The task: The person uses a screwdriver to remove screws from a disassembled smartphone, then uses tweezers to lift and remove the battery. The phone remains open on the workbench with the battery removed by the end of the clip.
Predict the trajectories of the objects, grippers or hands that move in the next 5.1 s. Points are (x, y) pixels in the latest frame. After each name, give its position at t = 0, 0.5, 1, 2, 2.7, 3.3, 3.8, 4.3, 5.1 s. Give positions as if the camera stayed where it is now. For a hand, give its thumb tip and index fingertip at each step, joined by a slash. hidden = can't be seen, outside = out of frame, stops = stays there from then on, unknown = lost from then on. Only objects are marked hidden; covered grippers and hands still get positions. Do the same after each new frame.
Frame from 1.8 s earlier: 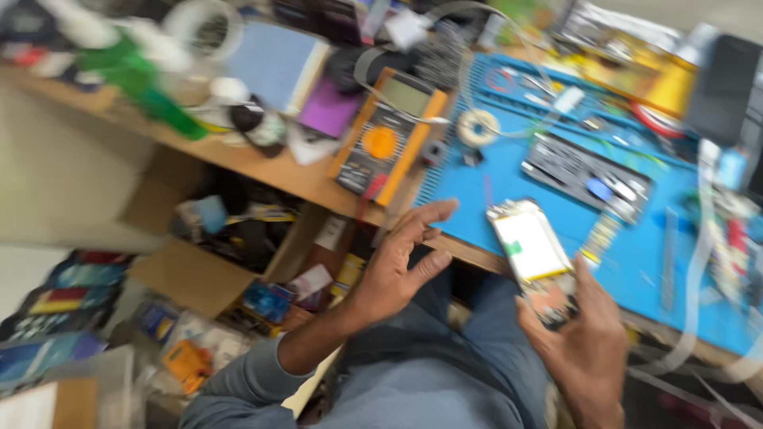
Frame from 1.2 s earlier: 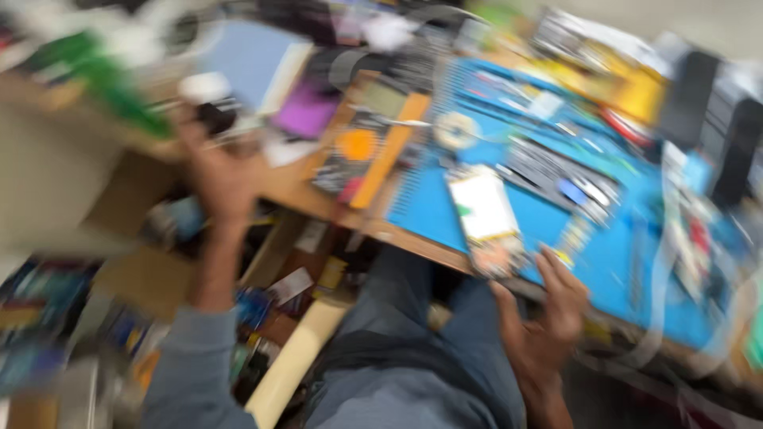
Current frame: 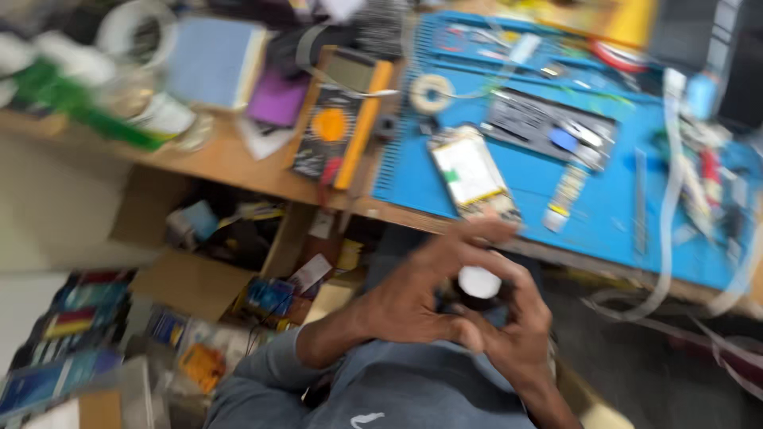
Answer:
dark brown bottle: (479, 293) (521, 288) (597, 284) (400, 162) (383, 189) (398, 164) (403, 163) (398, 161) (419, 160)
white bottle cap: (478, 282) (295, 151) (255, 162) stops
small clear plastic bag: hidden hidden hidden hidden hidden outside outside outside (652, 221)
left hand: (473, 336)/(483, 269) (314, 170)/(300, 149) (264, 167)/(249, 139) (423, 185)/(399, 142) (407, 212)/(382, 160) (420, 185)/(394, 139) (421, 185)/(398, 141) (417, 183)/(393, 141) (471, 251)/(461, 213)
right hand: (458, 305)/(488, 264) (491, 299)/(531, 256) (539, 291)/(596, 255) (612, 124)/(612, 111) (457, 125)/(452, 116) outside outside outside (718, 192)/(728, 173)

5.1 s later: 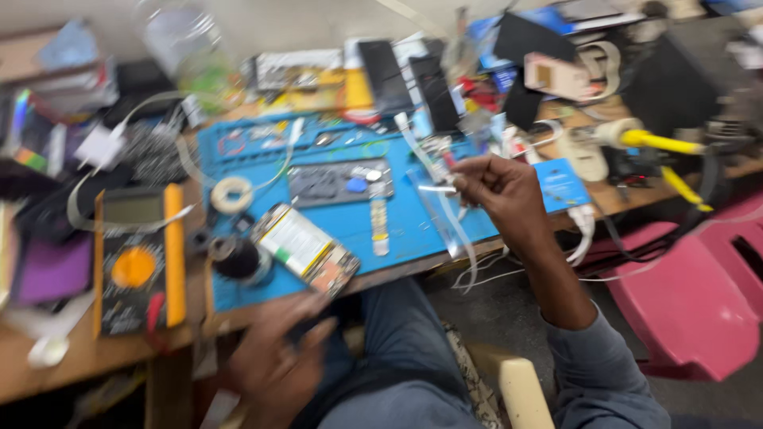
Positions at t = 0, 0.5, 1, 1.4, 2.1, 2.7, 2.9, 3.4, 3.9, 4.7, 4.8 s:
small clear plastic bag: (441, 212) (475, 256) (420, 301) (442, 273) hidden hidden hidden hidden hidden hidden hidden
dark smartphone with blue edge: (384, 77) (384, 77) (384, 77) (384, 77) (384, 77) (384, 77) (384, 77) (384, 77) (384, 77) (386, 65) (394, 58)
black precision screwdriver: (478, 184) (478, 184) (478, 184) (478, 184) (478, 184) (479, 186) (479, 186) (479, 188) (474, 194) (467, 204) (467, 204)
left hand: (329, 308)/(299, 284) (329, 292)/(333, 298) (388, 288)/(391, 286) (357, 303)/(347, 280) (212, 332)/(176, 331) (187, 312)/(142, 311) (201, 294)/(152, 290) (206, 297)/(163, 292) (204, 301)/(161, 292) (231, 287)/(191, 278) (233, 289)/(193, 278)
right hand: (460, 177)/(458, 163) (474, 221)/(467, 217) (412, 281)/(408, 276) (455, 229)/(446, 222) (432, 219)/(431, 203) (458, 184)/(463, 167) (457, 179)/(460, 157) (490, 200)/(492, 180) (459, 197)/(462, 171) (408, 93)/(395, 73) (423, 83)/(410, 62)

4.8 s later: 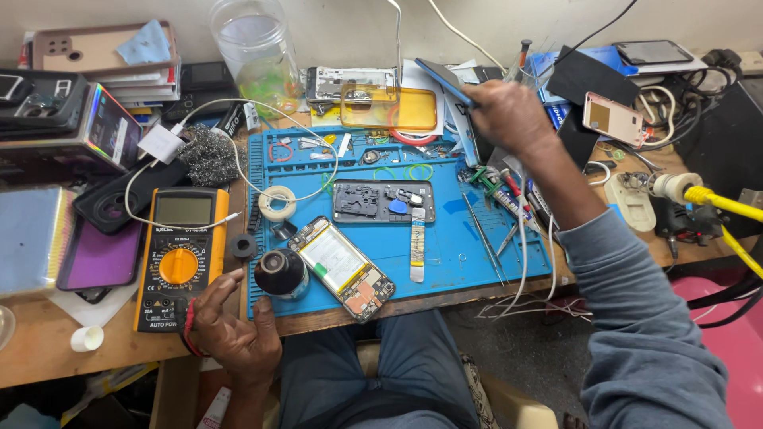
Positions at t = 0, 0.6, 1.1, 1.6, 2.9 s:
dark smartphone with blue edge: (447, 83) (435, 95) stops
orange multimeter: (181, 259) (181, 259) (181, 259) (117, 241) (173, 274)
left hand: (265, 296)/(229, 281) (286, 291)/(247, 270) (285, 304)/(214, 263) (165, 305)/(106, 249) (218, 323)/(170, 298)
right hand: (473, 110)/(461, 88) (418, 145)/(418, 128) (329, 195)/(320, 173) (441, 243)/(436, 223) (419, 346)/(412, 326)

